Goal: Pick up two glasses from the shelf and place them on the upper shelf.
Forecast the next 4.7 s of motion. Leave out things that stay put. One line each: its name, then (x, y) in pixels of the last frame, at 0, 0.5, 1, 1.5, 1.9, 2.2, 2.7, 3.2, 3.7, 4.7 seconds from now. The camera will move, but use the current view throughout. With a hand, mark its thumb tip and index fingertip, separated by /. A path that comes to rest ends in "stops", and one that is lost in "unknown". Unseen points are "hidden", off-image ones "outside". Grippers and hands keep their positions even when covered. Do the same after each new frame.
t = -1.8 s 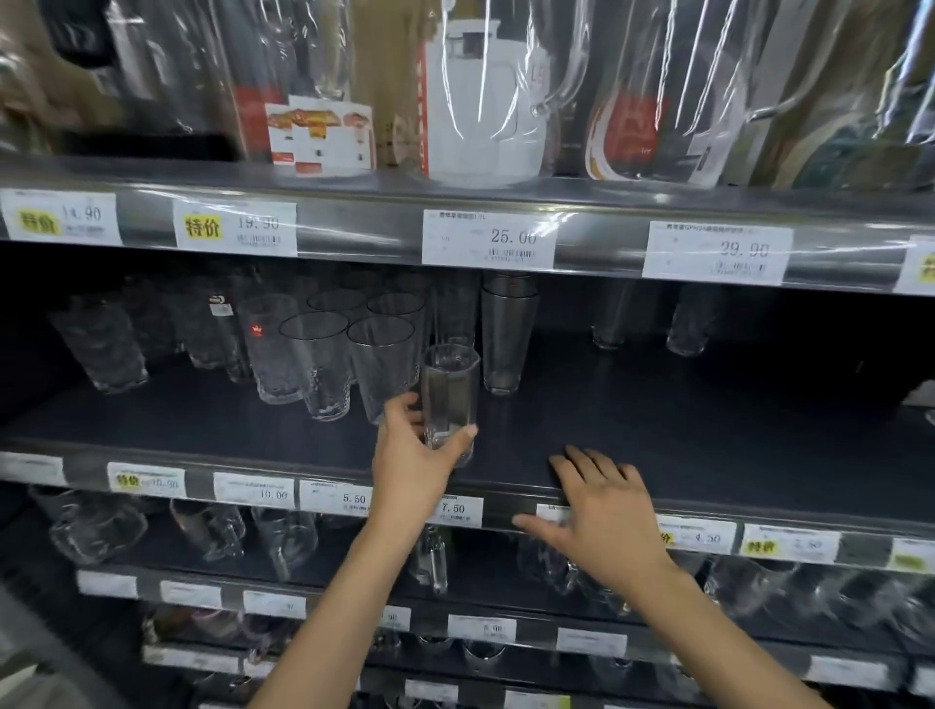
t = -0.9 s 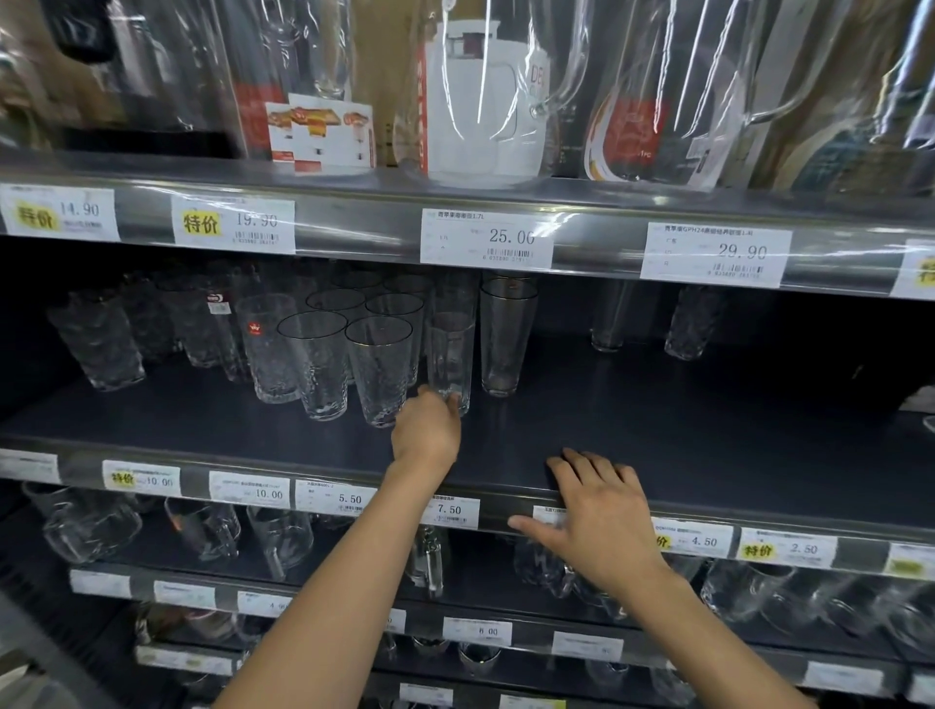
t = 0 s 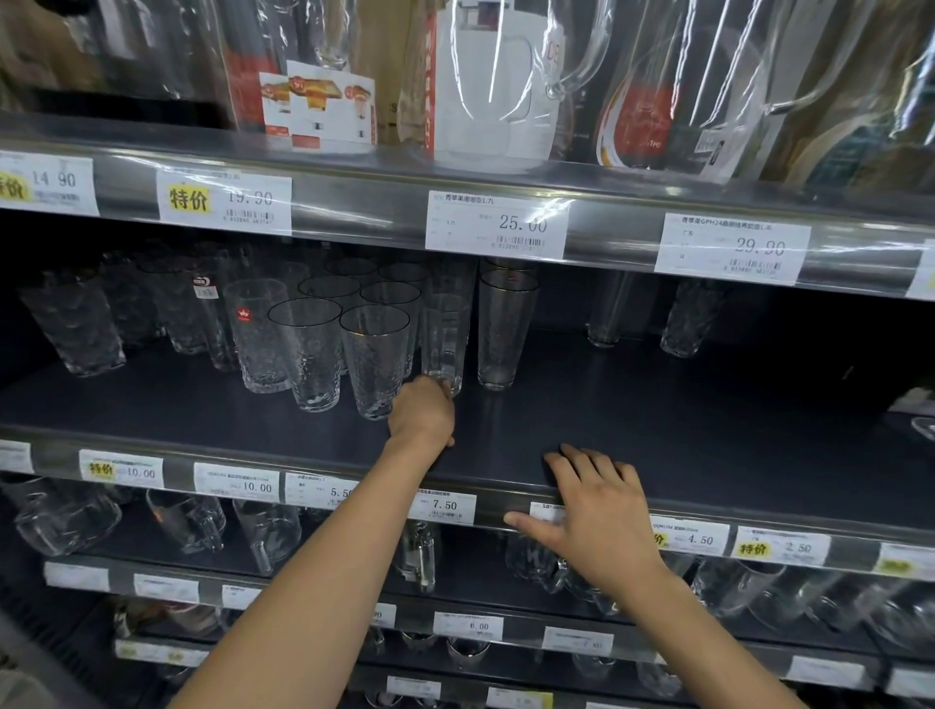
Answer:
tall gold-rimmed textured glass: (609, 310) (609, 310) (609, 310) (609, 310) (609, 310) (619, 295) (615, 295) (624, 319) (654, 369) outside
dark-rimmed diamond-pattern glass: (691, 317) (691, 317) (691, 317) (691, 317) (691, 317) (697, 318) (695, 317) (712, 335) (749, 385) outside
left hand: (438, 384)/(439, 409) (441, 390)/(443, 420) (539, 435)/(545, 441) (644, 385)/(618, 371) (638, 337)/(601, 322) (640, 322)/(590, 302) (637, 320)/(597, 306) (640, 353)/(621, 348) (682, 405)/(663, 391) outside
right hand: (513, 508)/(556, 467) (512, 507)/(555, 467) (582, 443)/(598, 418) (690, 392)/(718, 395) (695, 346)/(715, 343) (684, 326)/(704, 322) (670, 326)/(686, 321) (682, 349)/(694, 345) (725, 370)/(710, 372) outside/(101, 692)

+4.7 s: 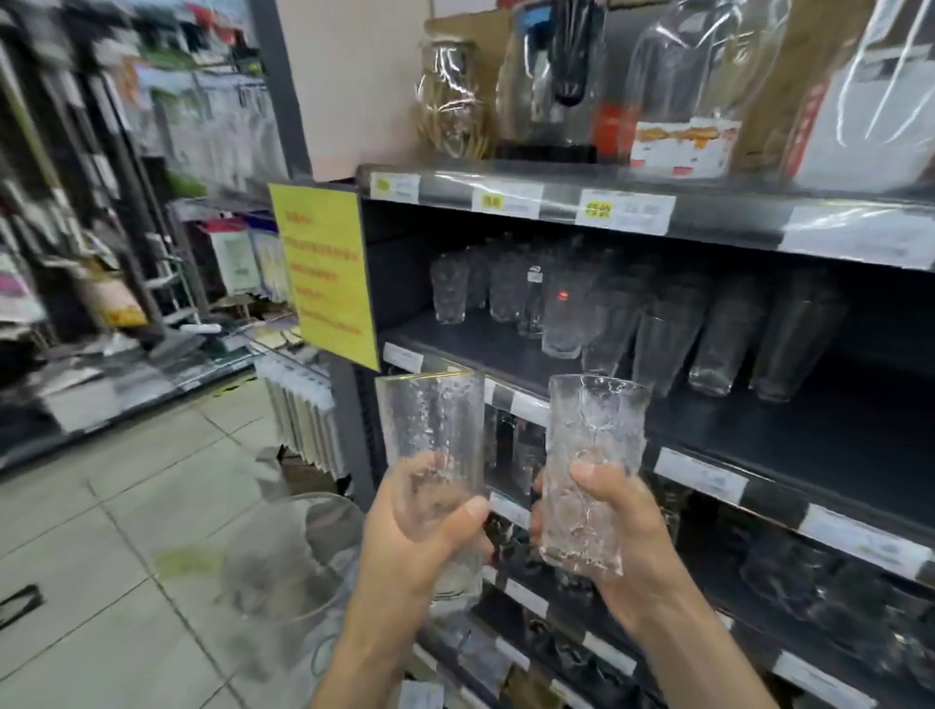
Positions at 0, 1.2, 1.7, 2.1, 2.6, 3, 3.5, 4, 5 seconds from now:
tall gold-rimmed textured glass: (435, 485) (389, 299) (402, 302) (405, 310) (399, 314) (402, 319) (470, 340) (685, 397) (798, 378)
dark-rimmed diamond-pattern glass: (590, 472) (480, 307) (489, 298) (493, 293) (493, 296) (483, 297) stops
left hand: (487, 505)/(448, 451) (406, 312)/(401, 295) (411, 310)/(424, 313) (413, 317)/(424, 327) (404, 322)/(420, 330) (410, 327)/(426, 332) (479, 355)/(503, 348) (707, 413)/(702, 394) (824, 412)/(778, 369)
right hand: (567, 483)/(539, 469) (454, 314)/(478, 299) (461, 310)/(490, 298) (467, 307)/(500, 296) (468, 312)/(500, 300) (454, 310)/(500, 310) (537, 383)/(559, 372) (788, 485)/(838, 463) (831, 514)/(880, 489)

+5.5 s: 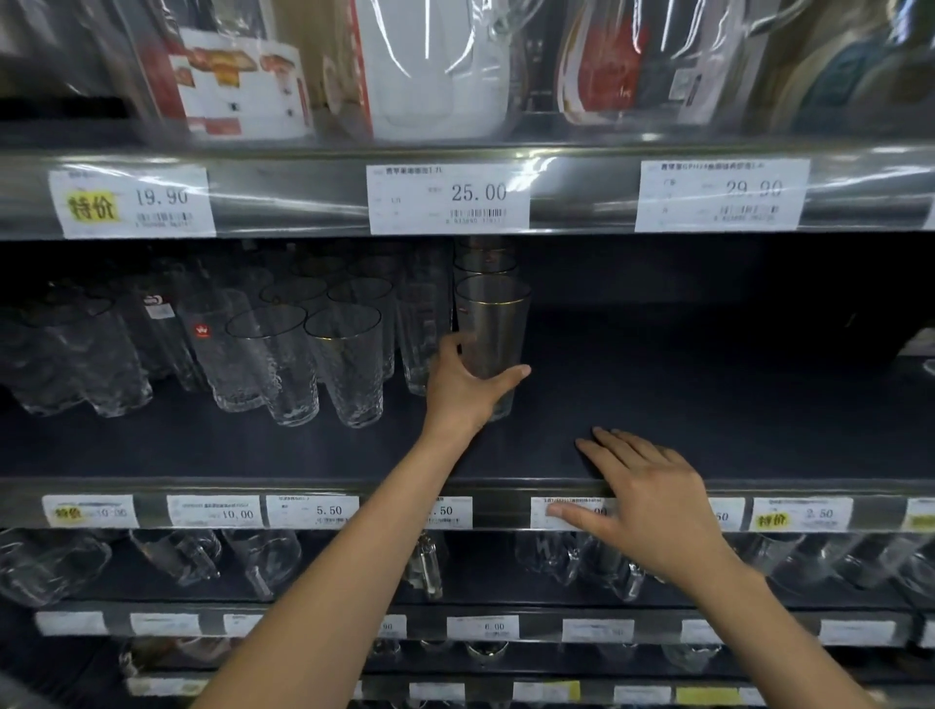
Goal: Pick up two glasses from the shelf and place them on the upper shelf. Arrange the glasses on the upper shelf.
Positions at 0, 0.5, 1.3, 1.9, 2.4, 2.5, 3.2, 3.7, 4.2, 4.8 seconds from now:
dark-rimmed diamond-pattern glass: (99, 360) (99, 360) (99, 360) (99, 360) (101, 356) (106, 356) (71, 355) stops
left hand: (532, 368)/(476, 338) (529, 369)/(477, 340) (468, 407)/(444, 385) outside (49, 387)/(6, 357) (50, 389)/(18, 351) outside/(31, 277) (26, 301)/(56, 309) (40, 311)/(65, 310) (38, 312)/(63, 313)
right hand: (556, 500)/(589, 445) (557, 497)/(591, 448) (556, 504)/(595, 480) (95, 434)/(100, 416) (67, 402)/(154, 370) (67, 399)/(153, 365) (74, 300)/(99, 293) (111, 319)/(84, 312) (102, 320)/(94, 317) (102, 319)/(99, 308)

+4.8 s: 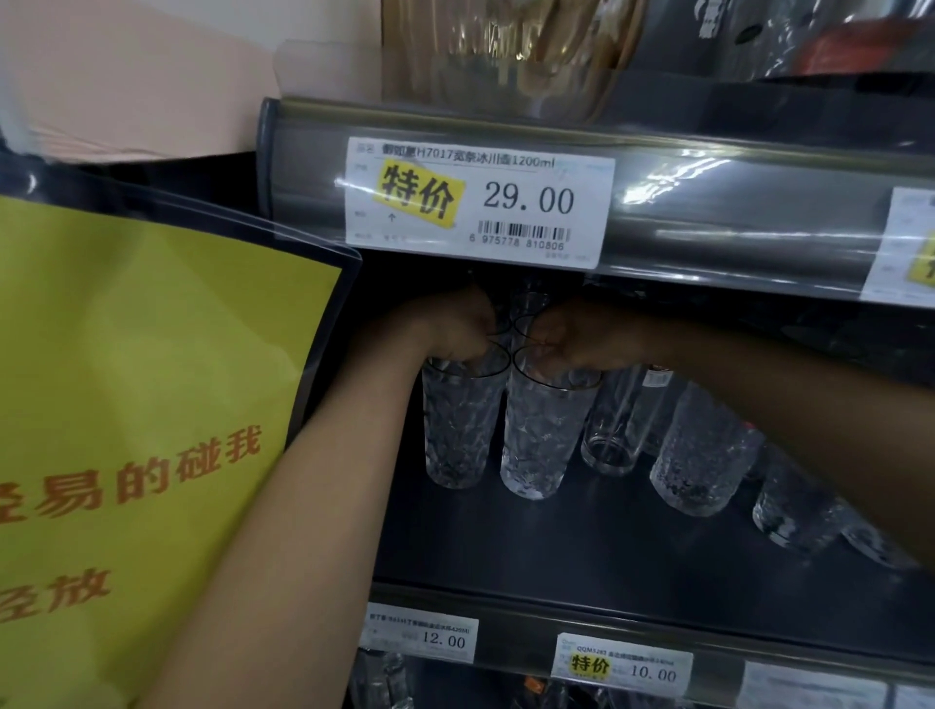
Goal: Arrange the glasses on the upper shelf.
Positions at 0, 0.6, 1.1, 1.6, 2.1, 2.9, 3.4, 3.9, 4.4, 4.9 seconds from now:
left hand: (466, 354)/(472, 356) (466, 351)/(467, 353) (528, 320)/(529, 331) (596, 348)/(585, 336) (593, 348)/(582, 355) (580, 349)/(568, 337) (788, 389)/(783, 372) (931, 405)/(920, 361) (786, 410)/(790, 404) (803, 405)/(793, 410)

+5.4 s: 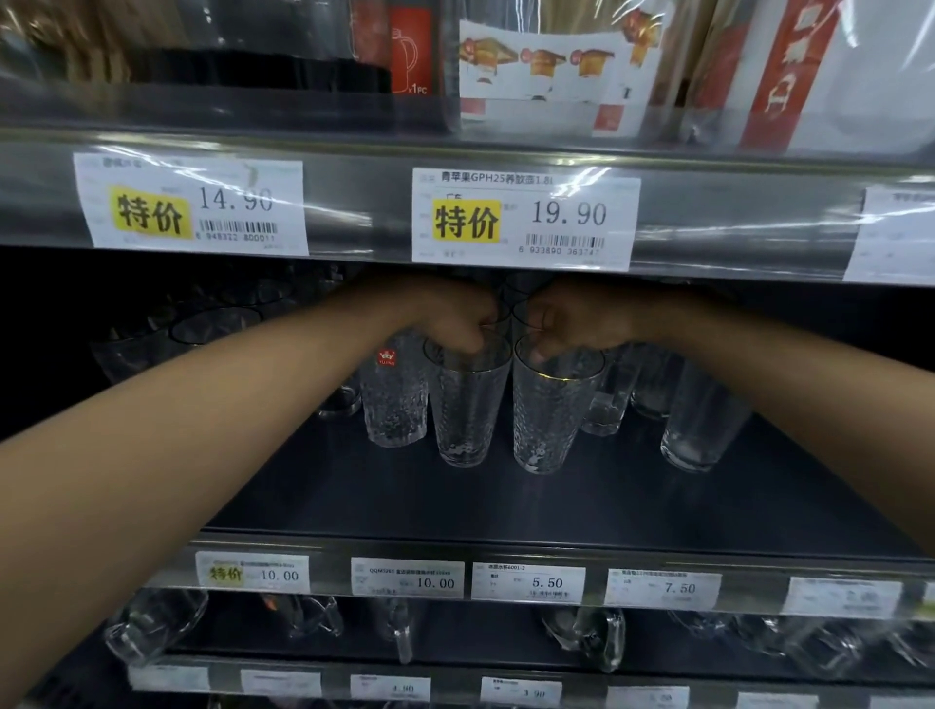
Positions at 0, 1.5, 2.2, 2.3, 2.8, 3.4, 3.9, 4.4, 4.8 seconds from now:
left hand: (473, 342)/(468, 339) (599, 313)/(578, 296) (643, 356)/(628, 296) (639, 355)/(626, 294) (630, 355)/(616, 297) stops
right hand: (528, 366)/(542, 345) (737, 291)/(719, 266) (719, 382)/(771, 300) (718, 380)/(774, 299) (741, 385)/(780, 304) (721, 400)/(730, 358) stops

